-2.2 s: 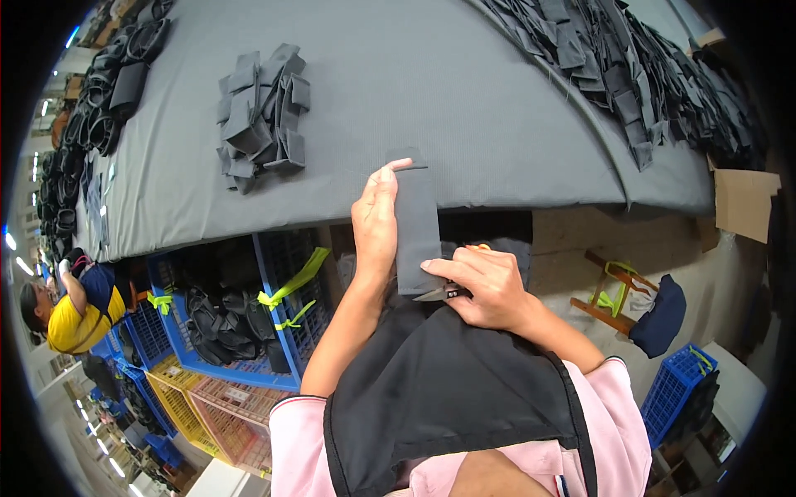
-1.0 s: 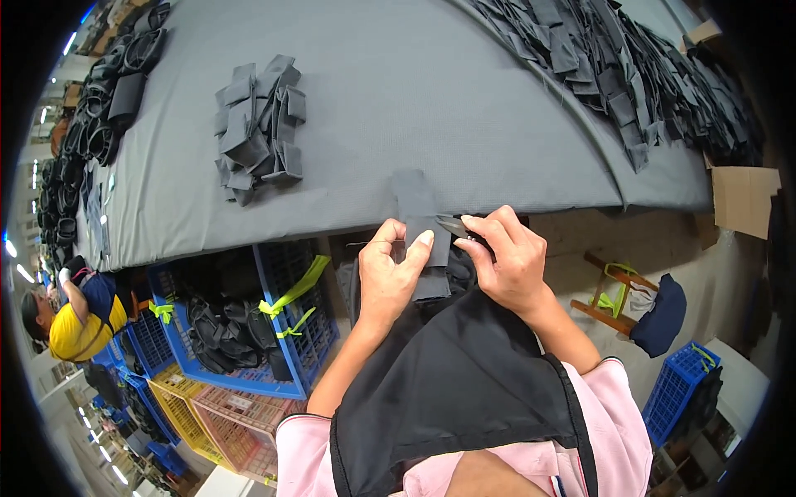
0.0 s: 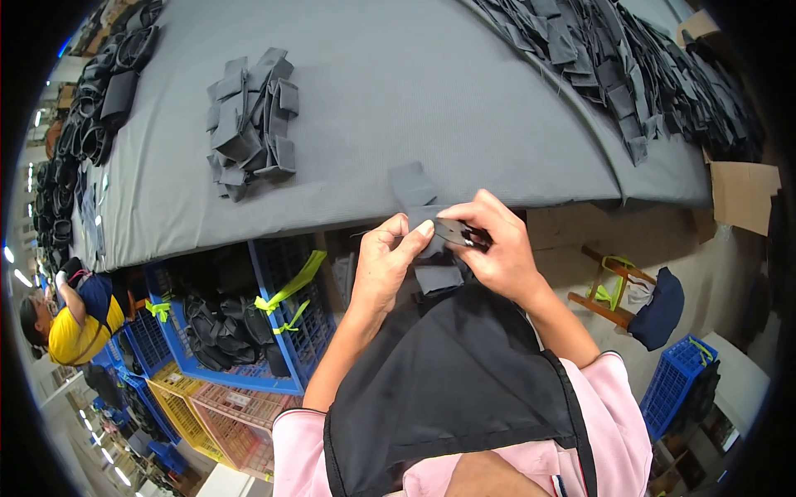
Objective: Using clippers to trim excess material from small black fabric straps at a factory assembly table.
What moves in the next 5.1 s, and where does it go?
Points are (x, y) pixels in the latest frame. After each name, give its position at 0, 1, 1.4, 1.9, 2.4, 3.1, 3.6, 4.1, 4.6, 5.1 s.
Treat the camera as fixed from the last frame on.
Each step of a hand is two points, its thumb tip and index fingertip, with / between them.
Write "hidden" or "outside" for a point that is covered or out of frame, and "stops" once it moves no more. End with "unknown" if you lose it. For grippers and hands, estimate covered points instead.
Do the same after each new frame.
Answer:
dark gray looped fabric strap: (425, 226) (422, 245) (424, 247) (423, 247) (431, 251) (437, 252) (438, 249) (437, 255) (205, 142) (205, 125)
thread clippers with orange cord: (463, 235) (466, 254) (468, 251) (471, 253) (464, 258) (460, 266) (466, 264) (470, 264) (506, 209) (560, 55)
left hand: (425, 222)/(409, 248) (413, 222)/(414, 229) (417, 223)/(419, 228) (412, 217)/(414, 234) (420, 220)/(423, 234) (425, 224)/(428, 233) (428, 220)/(430, 233) (419, 223)/(426, 231) (209, 144)/(208, 140) (202, 137)/(194, 123)
right hand: (449, 239)/(449, 215) (465, 262)/(469, 242) (468, 259)/(466, 244) (468, 261)/(471, 243) (458, 274)/(460, 256) (458, 275)/(468, 259) (458, 275)/(471, 260) (456, 278)/(463, 253) (497, 189)/(494, 190) (552, 54)/(565, 51)

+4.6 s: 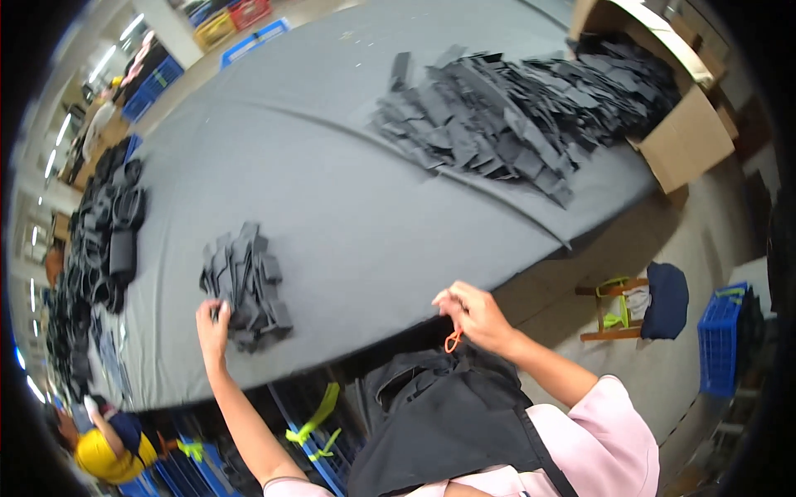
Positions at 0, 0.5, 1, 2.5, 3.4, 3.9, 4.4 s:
thread clippers with orange cord: (458, 311) (471, 149) (446, 297) (424, 321) (425, 339) (412, 368) (420, 352)
dark gray looped fabric strap: hidden hidden (390, 258) (397, 338) (405, 361) (402, 381) (403, 381)
left hand: (219, 306)/(217, 302) (213, 303)/(204, 291) (420, 264)/(396, 246) (365, 308)/(388, 326) (377, 318)/(401, 344) (385, 326)/(408, 355) (386, 330)/(409, 358)
right hand: (444, 298)/(445, 299) (464, 153)/(474, 144) (438, 298)/(443, 284) (423, 331)/(422, 308) (431, 343)/(417, 331) (430, 356)/(419, 358) (432, 361)/(414, 352)

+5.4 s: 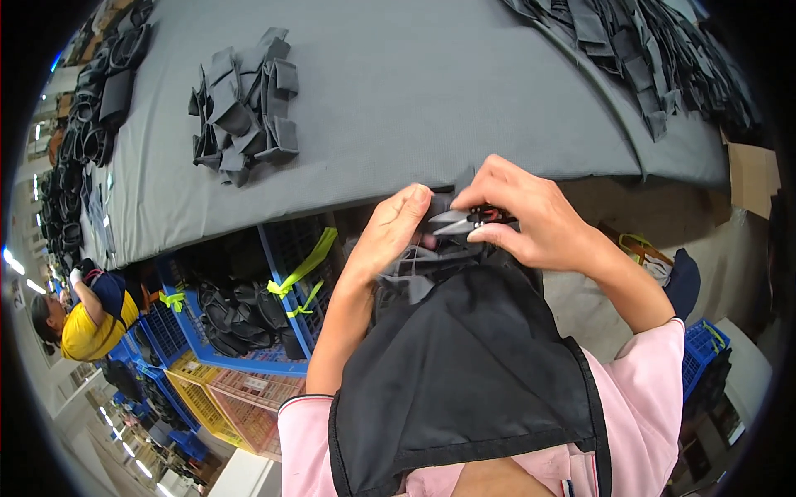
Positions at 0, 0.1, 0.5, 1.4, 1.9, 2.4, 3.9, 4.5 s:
thread clippers with orange cord: (465, 220) (508, 226) (482, 193) (471, 225) (475, 212) (453, 230) (445, 247) (435, 221)
dark gray looped fabric strap: (429, 242) (445, 213) (437, 182) (433, 181) (417, 177) (396, 177) (393, 186) (395, 174)
left hand: (429, 189)/(442, 216) (439, 196)/(442, 197) (444, 228)/(431, 184) (442, 234)/(433, 190) (437, 219)/(421, 178) (390, 184)/(415, 172) (360, 177)/(396, 153) (377, 187)/(415, 166)
right hand: (478, 237)/(470, 209) (478, 234)/(473, 210) (464, 197)/(467, 193) (483, 231)/(486, 212) (481, 222)/(489, 206) (438, 242)/(442, 216) (449, 250)/(456, 236) (440, 227)/(443, 208)

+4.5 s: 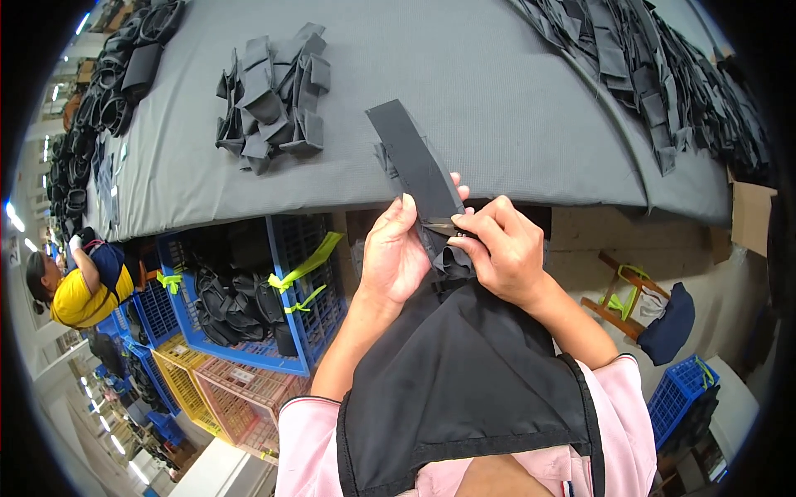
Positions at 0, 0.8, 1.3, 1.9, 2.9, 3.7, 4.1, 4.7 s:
thread clippers with orange cord: (453, 230) (497, 229) (489, 228) (487, 231) (483, 229) (467, 239) (448, 249) (462, 250)
dark gray looped fabric strap: (420, 180) (420, 190) (426, 189) (429, 191) (428, 193) (420, 200) (423, 206) (432, 199)
left hand: (402, 191)/(439, 175) (399, 193)/(429, 176) (403, 195)/(432, 177) (404, 194)/(438, 181) (403, 195)/(439, 186) (406, 198)/(426, 205) (428, 211)/(428, 232) (412, 194)/(457, 207)
right hand: (456, 237)/(463, 218) (493, 236)/(506, 221) (488, 237)/(500, 223) (486, 241)/(500, 226) (483, 240)/(495, 225) (455, 247)/(462, 218) (450, 255)/(453, 235) (449, 260)/(456, 232)

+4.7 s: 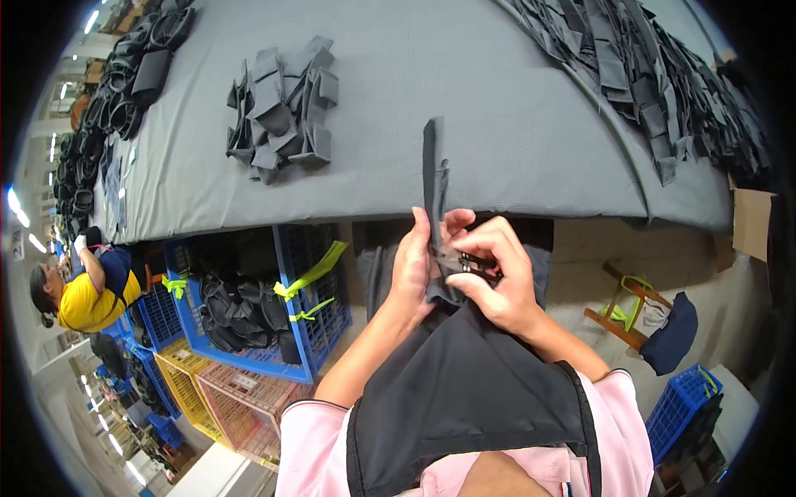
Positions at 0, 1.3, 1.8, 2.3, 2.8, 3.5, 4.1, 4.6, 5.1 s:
thread clippers with orange cord: (464, 261) (491, 222) (500, 228) (476, 220) (519, 197) (528, 201) (526, 204) (525, 202) (524, 168)
dark gray looped fabric strap: (435, 211) (440, 236) (450, 239) (455, 238) (472, 241) (466, 265) (473, 244) (424, 220) (473, 225)
left hand: (416, 206)/(460, 219) (450, 237)/(452, 230) (460, 241)/(460, 236) (470, 241)/(470, 228) (464, 217)/(485, 205) (476, 224)/(493, 212) (480, 233)/(482, 203) (463, 225)/(465, 186) (482, 246)/(475, 203)
right hand: (452, 270)/(458, 243) (492, 233)/(497, 214) (495, 233)/(502, 216) (484, 226)/(487, 208) (492, 203)/(491, 202) (542, 206)/(527, 185) (533, 210)/(527, 189) (520, 210)/(525, 193) (496, 172)/(507, 178)

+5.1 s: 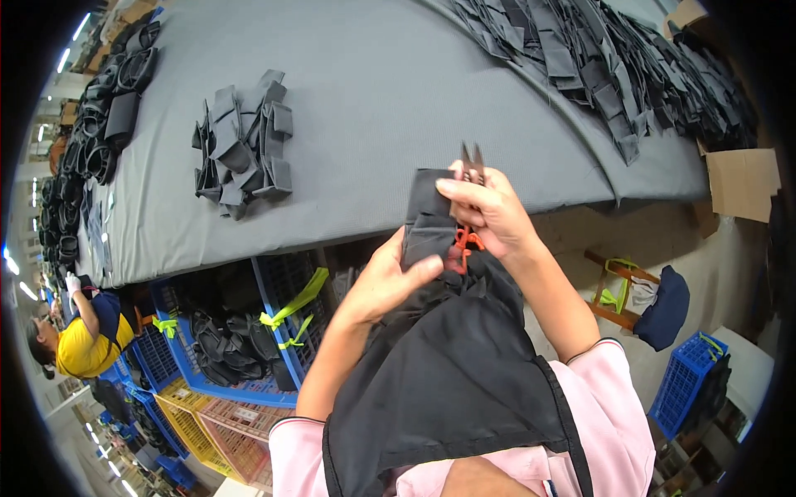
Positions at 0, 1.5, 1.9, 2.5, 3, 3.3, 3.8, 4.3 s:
thread clippers with orange cord: (473, 174) (453, 228) (456, 230) (459, 233) stops
left hand: (439, 255)/(432, 213) (441, 244)/(434, 230) (447, 245)/(436, 230) (448, 248)/(436, 232) (447, 250)/(434, 230) (450, 254)/(439, 236) stops
right hand: (445, 182)/(458, 186) (458, 236)/(461, 217) (458, 240)/(464, 222) (460, 242)/(467, 226) stops

